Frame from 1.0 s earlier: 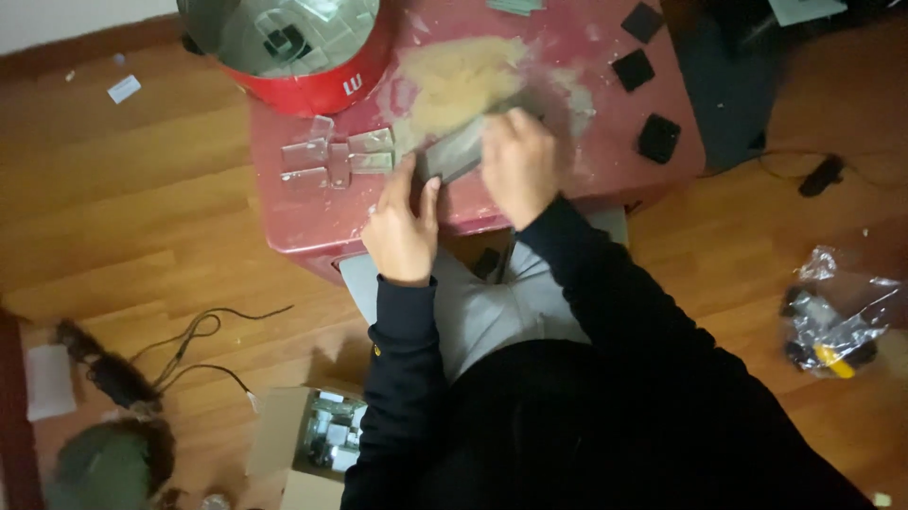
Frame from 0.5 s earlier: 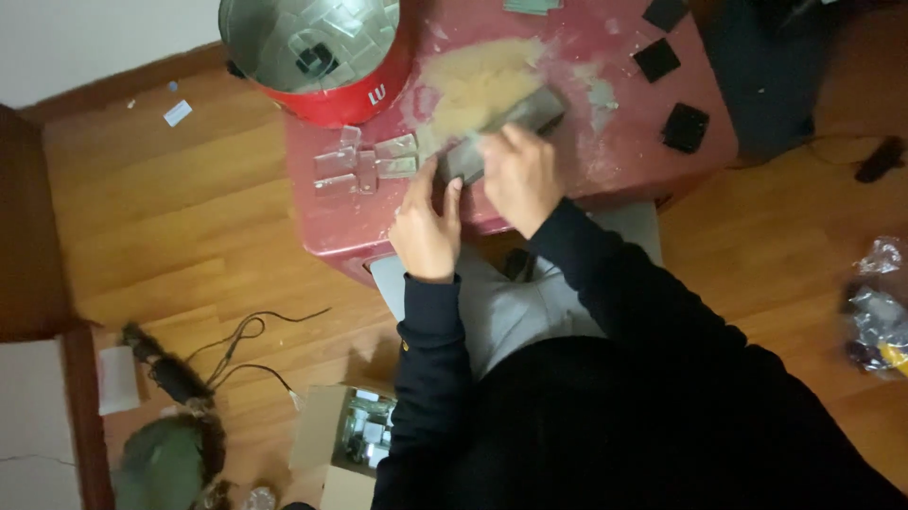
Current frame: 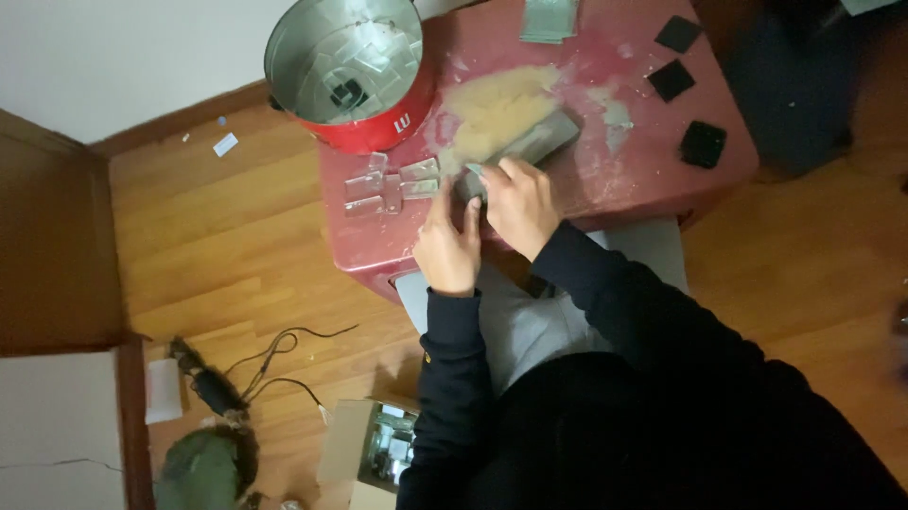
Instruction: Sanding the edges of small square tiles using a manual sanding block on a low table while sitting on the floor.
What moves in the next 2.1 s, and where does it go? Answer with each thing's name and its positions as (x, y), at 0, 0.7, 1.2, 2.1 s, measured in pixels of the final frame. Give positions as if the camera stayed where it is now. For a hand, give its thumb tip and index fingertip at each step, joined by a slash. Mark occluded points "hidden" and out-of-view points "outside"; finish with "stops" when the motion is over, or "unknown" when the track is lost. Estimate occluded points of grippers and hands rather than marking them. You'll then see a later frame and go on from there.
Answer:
small clear glass tile: (475, 170) (523, 150) (481, 169) (543, 135)
right hand: (485, 180)/(480, 177) (528, 159)/(526, 152) (491, 189)/(487, 171) (548, 150)/(543, 147)

